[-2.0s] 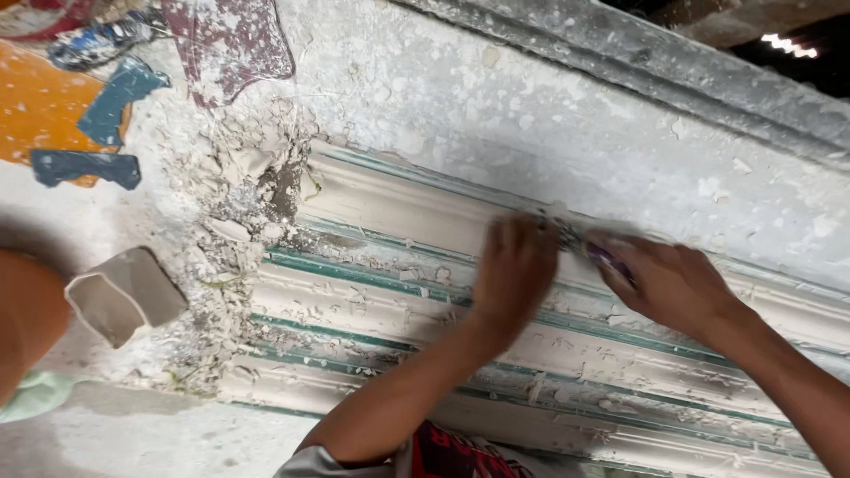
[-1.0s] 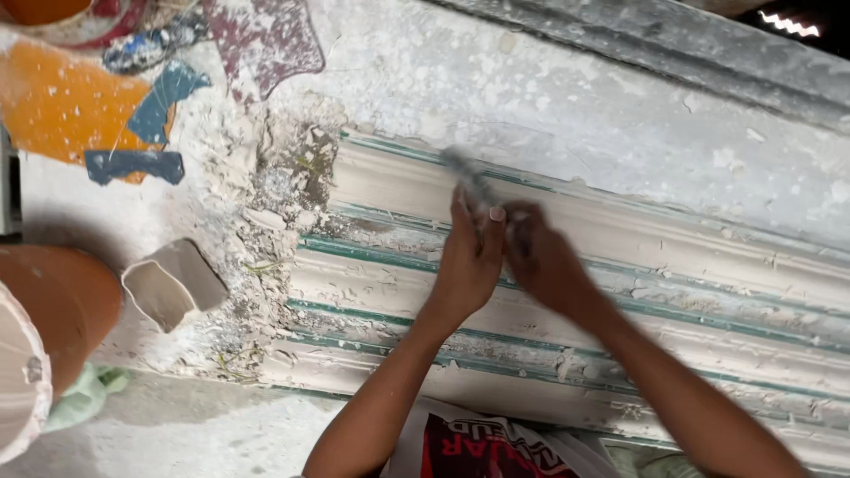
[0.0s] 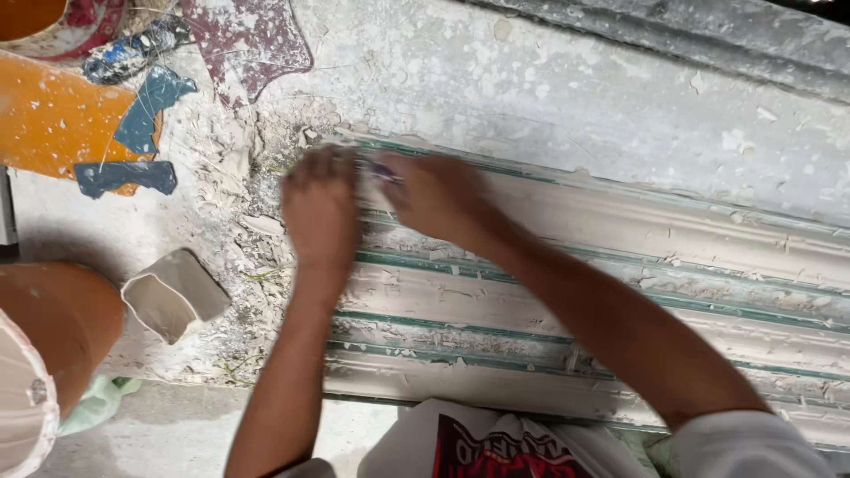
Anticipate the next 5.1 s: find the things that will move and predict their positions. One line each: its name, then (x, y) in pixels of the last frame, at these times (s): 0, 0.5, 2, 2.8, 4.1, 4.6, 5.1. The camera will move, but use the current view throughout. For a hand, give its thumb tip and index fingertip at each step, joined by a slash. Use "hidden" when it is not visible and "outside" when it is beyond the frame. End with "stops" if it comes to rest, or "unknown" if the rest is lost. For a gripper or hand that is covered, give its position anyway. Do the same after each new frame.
purple-handled metal scraper: (377, 170) (482, 174) (830, 238) (846, 254) outside outside outside
left hand: (355, 178)/(364, 160) (473, 215)/(472, 181) (827, 241)/(827, 246) outside outside outside outside
right hand: (394, 185)/(388, 164) (517, 298)/(518, 252) (761, 310)/(774, 294) outside outside outside outside

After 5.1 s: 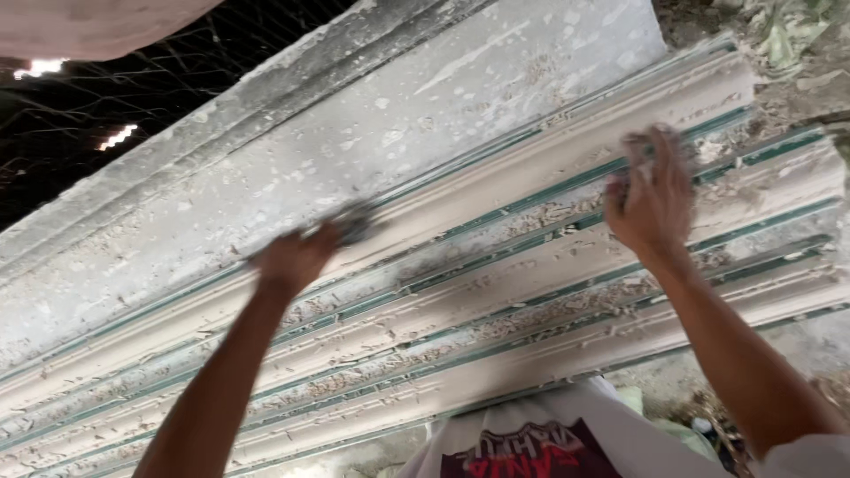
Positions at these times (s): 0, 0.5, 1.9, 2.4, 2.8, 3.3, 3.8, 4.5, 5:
purple-handled metal scraper: (319, 236) (602, 119) (402, 370) outside outside outside outside outside outside
left hand: (329, 245)/(341, 230) (597, 128)/(592, 121) (406, 383)/(405, 370) outside outside outside outside outside outside
right hand: (632, 169)/(652, 131) (623, 184)/(644, 142) (643, 172)/(643, 152) (373, 351)/(365, 346) (168, 477)/(192, 471) outside outside outside outside

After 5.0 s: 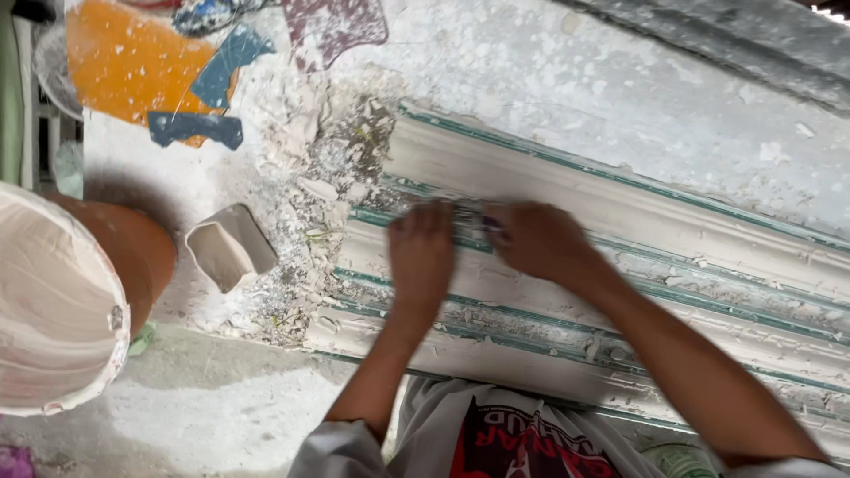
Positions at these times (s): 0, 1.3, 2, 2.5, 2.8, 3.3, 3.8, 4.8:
purple-handled metal scraper: (483, 220) (626, 252) (662, 276) (566, 226) outside (701, 292) outside outside
left hand: (439, 227)/(446, 203) (658, 263)/(624, 261) (654, 285)/(675, 278) (596, 234)/(571, 216) outside (708, 301)/(724, 281) outside outside
right hand: (486, 235)/(487, 226) (771, 349)/(780, 336) (805, 342)/(817, 323) (813, 343)/(822, 326) (785, 331)/(811, 326) outside outside outside

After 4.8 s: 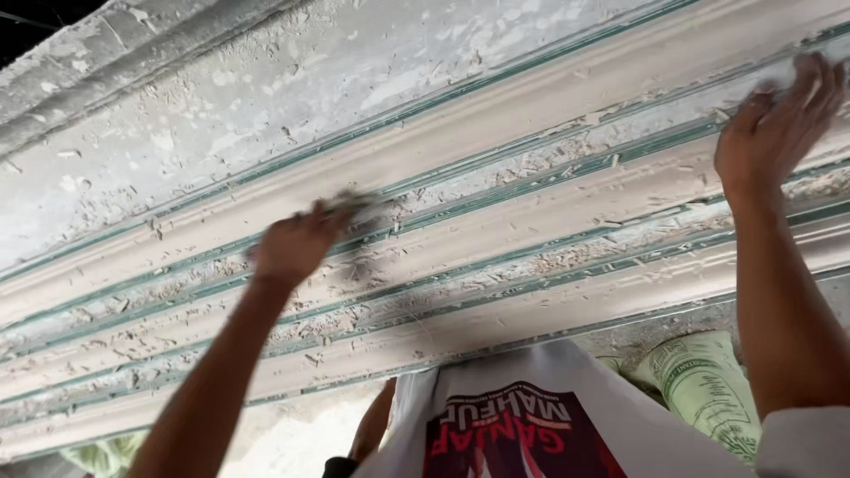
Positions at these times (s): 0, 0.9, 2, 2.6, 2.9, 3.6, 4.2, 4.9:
purple-handled metal scraper: (323, 224) (444, 197) outside (779, 82) (844, 114) outside (793, 28) outside
left hand: (329, 230)/(358, 201) (472, 190)/(479, 173) outside (804, 64)/(839, 27) (835, 87)/(838, 95) (722, 126)/(711, 95) (692, 143)/(671, 120) (695, 144)/(675, 121)
right hand: (768, 87)/(788, 64) (781, 91)/(836, 42) outside outside outside outside (745, 54)/(752, 26) (845, 20)/outside

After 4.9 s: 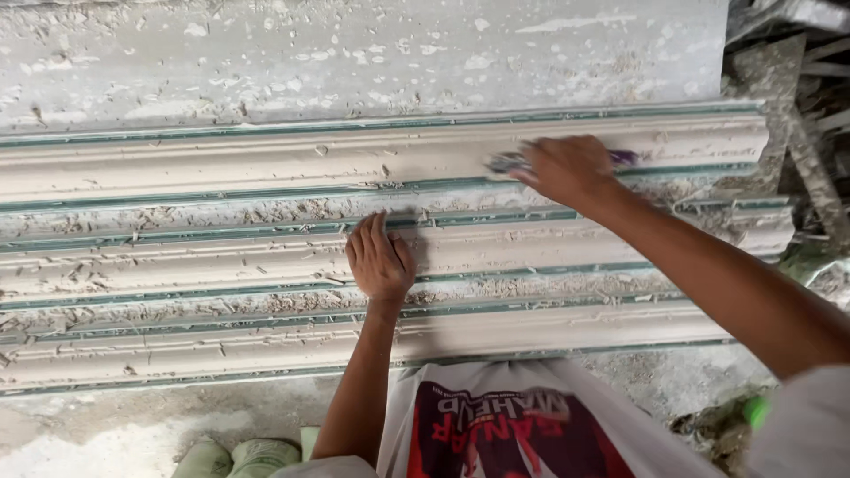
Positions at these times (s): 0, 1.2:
purple-handled metal scraper: (558, 162) (413, 106)
left hand: (394, 231)/(387, 210) (419, 113)/(427, 107)
right hand: (508, 175)/(527, 162) (681, 182)/(712, 160)

